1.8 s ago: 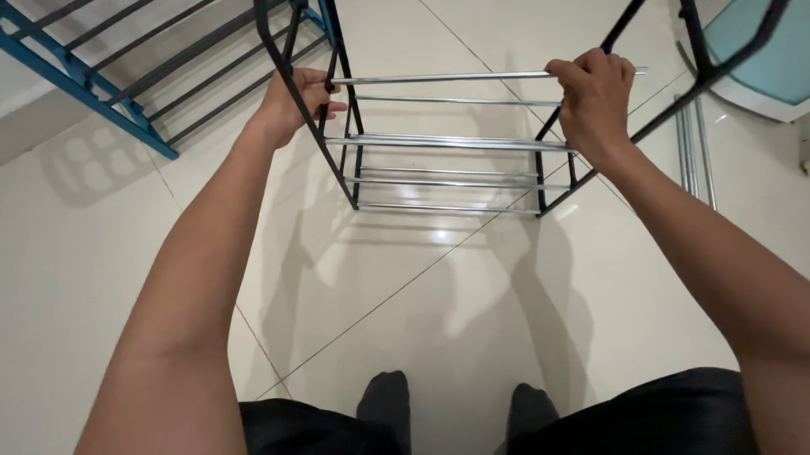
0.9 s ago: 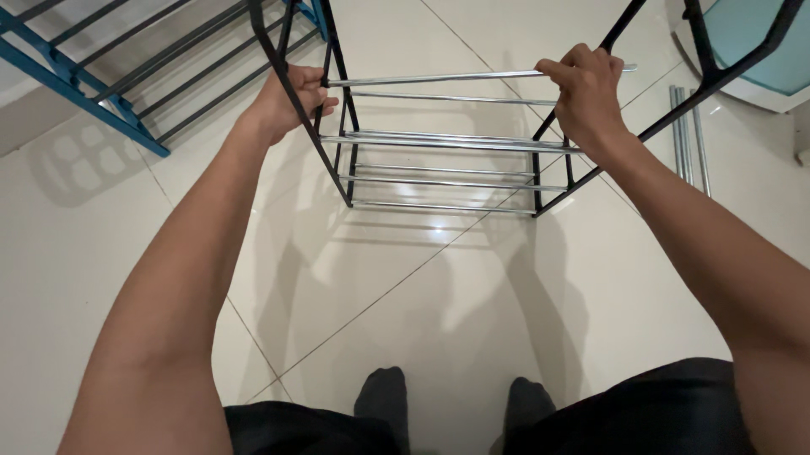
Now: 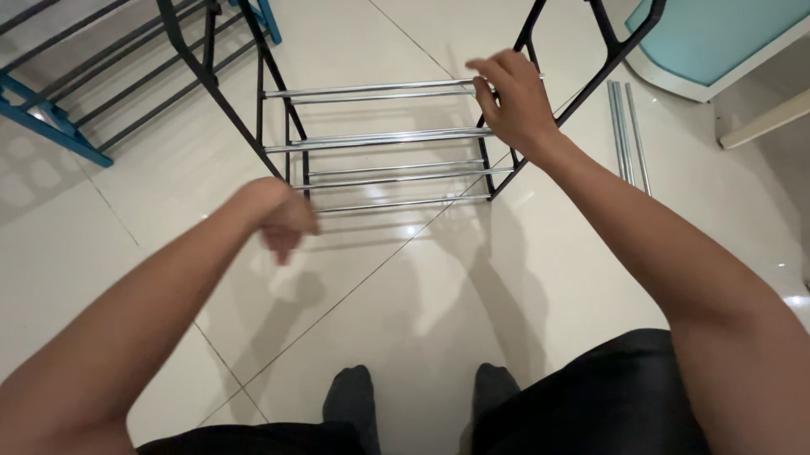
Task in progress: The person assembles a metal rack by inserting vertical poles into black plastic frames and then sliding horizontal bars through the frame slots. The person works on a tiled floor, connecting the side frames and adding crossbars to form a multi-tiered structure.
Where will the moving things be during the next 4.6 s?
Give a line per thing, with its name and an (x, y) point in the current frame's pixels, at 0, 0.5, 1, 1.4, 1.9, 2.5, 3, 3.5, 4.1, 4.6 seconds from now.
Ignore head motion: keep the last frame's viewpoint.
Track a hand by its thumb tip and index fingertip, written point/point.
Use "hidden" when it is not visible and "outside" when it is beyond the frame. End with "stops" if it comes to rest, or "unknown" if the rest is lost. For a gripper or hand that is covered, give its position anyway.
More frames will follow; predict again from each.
black-framed rack with chrome bars: (386, 126) (404, 116) (408, 119) (405, 127) (403, 125) (401, 127) (401, 128) (401, 128) (396, 128) (411, 124)
left hand: (316, 233)/(298, 247) (472, 75)/(475, 63) (496, 86)/(505, 76) (492, 88)/(505, 85) (485, 87)/(507, 81) (477, 87)/(503, 82) (487, 87)/(491, 87) (485, 88)/(488, 90) (486, 91)/(490, 92) (511, 56)/(509, 58)
right hand: (481, 83)/(471, 72) (550, 172)/(552, 174) (577, 62)/(560, 77) (544, 78)/(544, 95) (559, 71)/(545, 91) (561, 73)/(548, 94) (559, 73)/(542, 93) (558, 75)/(540, 95) (552, 78)/(537, 101) (563, 69)/(555, 94)

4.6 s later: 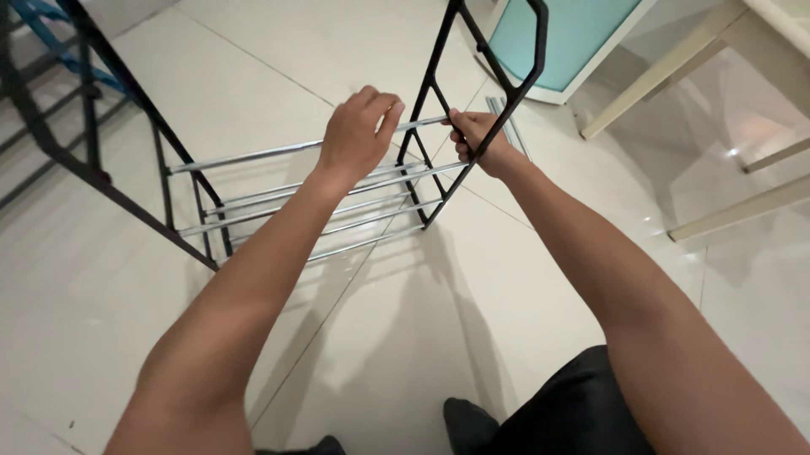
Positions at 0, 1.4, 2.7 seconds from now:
left hand: (398, 107)/(397, 107) (149, 153)/(151, 153) (127, 148)/(159, 170)
right hand: (448, 108)/(446, 129) (445, 111)/(443, 116) (452, 104)/(444, 111)

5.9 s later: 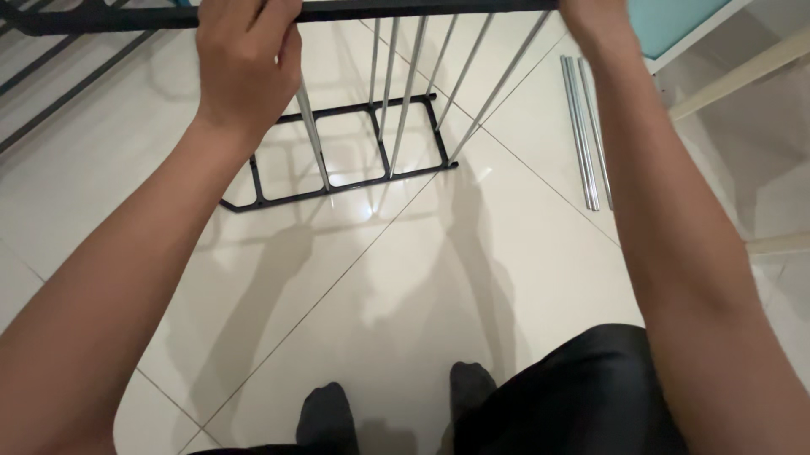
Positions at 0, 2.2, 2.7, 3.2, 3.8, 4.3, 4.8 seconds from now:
black-framed rack with chrome bars: (373, 88) (347, 90) (350, 93) (348, 89) (336, 81) (390, 49) (387, 19)
right hand: outside (490, 43)/(478, 31) (479, 53)/(471, 49) (479, 56)/(477, 41) (541, 27)/outside (521, 22)/outside (504, 37)/outside

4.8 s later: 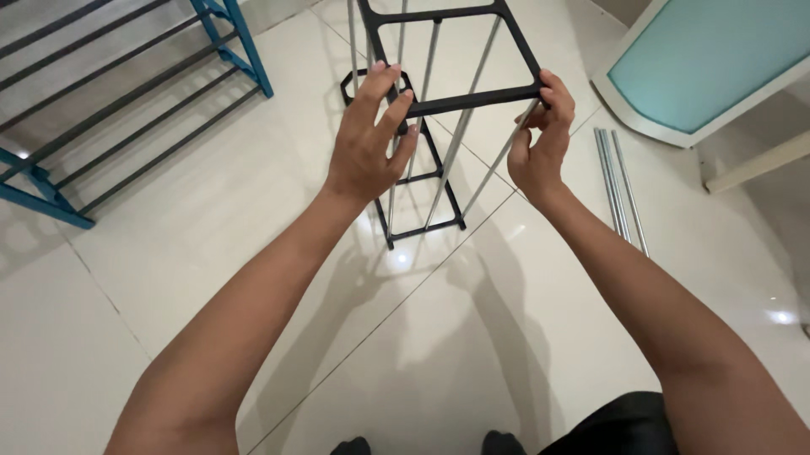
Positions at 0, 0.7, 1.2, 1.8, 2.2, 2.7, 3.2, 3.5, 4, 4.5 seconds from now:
black-framed rack with chrome bars: (430, 114) (416, 102) (412, 99) (415, 101) (422, 100) (424, 95) (425, 97) (419, 100) (418, 114) (420, 114)
left hand: (412, 125)/(410, 93) (372, 110)/(371, 71) (422, 147)/(454, 113) (424, 140)/(462, 128) (423, 155)/(451, 120) (435, 158)/(437, 134) (410, 153)/(425, 127) (412, 152)/(429, 130) (383, 138)/(375, 94) (394, 141)/(401, 113)
right hand: (529, 123)/(542, 89) (487, 138)/(482, 120) (490, 136)/(500, 102) (498, 120)/(506, 57) (508, 128)/(510, 63) (484, 140)/(460, 108) (453, 170)/(450, 142) (455, 166)/(455, 144) (475, 158)/(464, 131) (500, 127)/(520, 64)

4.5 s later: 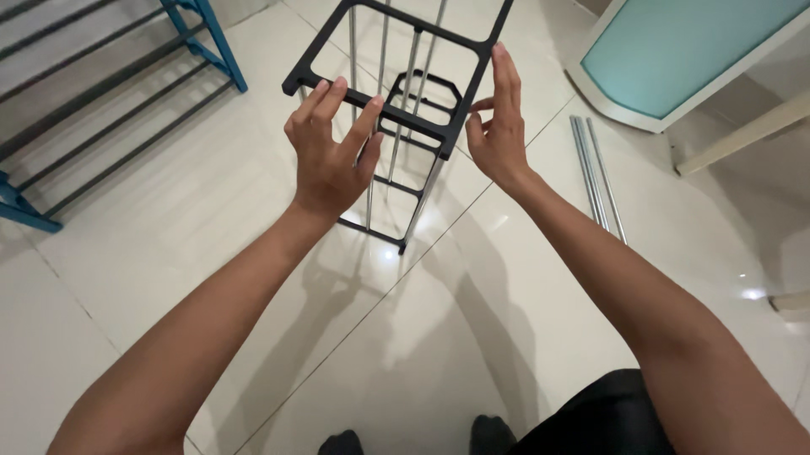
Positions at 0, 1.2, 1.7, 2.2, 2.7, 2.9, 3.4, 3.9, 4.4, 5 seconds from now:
black-framed rack with chrome bars: (399, 101) (413, 118) (462, 128) (433, 138) (413, 148) (423, 138) stops
chrome rod: hidden hidden hidden (418, 61) (394, 70) (416, 72) stops
chrome rod: hidden hidden hidden hidden hidden hidden (580, 187) (575, 183) (589, 148) (523, 130)
left hand: (374, 131)/(379, 101) (353, 142)/(348, 115) (378, 162)/(360, 119) (346, 204)/(337, 190) (310, 204)/(303, 198) (323, 236)/(312, 238) (387, 246)/(382, 243) (398, 256)/(394, 254) (394, 242)/(390, 241) (476, 168)/(462, 137)
right hand: (483, 114)/(500, 49) (469, 126)/(466, 113) (494, 143)/(465, 133) (424, 190)/(413, 181) (489, 212)/(487, 202) (551, 216)/(551, 206) (621, 234)/(620, 228) (588, 260)/(594, 267) (570, 228)/(574, 227) (553, 189)/(553, 174)

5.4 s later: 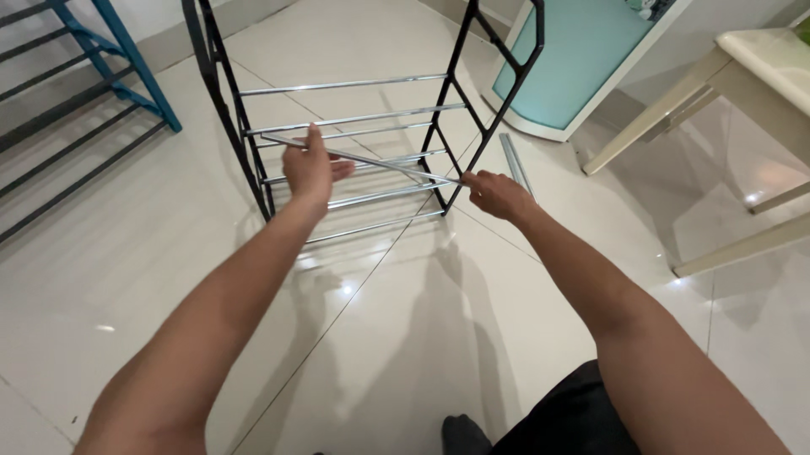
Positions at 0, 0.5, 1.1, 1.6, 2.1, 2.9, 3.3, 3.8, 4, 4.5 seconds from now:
chrome rod: (344, 83) (344, 83) (344, 83) (344, 83) (318, 87) (342, 88) stops
chrome rod: (364, 159) (377, 154) (396, 156) (392, 156) stops
left hand: (310, 126)/(322, 145) (283, 134)/(307, 154) (287, 154)/(314, 170) (253, 199)/(245, 208) (247, 180)/(229, 158) (248, 183)/(235, 168) stops
right hand: (475, 191)/(466, 181) (473, 166)/(475, 163) (489, 141)/(509, 144) (481, 140)/(500, 144) (480, 137)/(498, 142) (477, 135)/(497, 142) (477, 137)/(495, 144) (477, 137)/(495, 144) (478, 135)/(496, 142) (479, 134)/(497, 135)

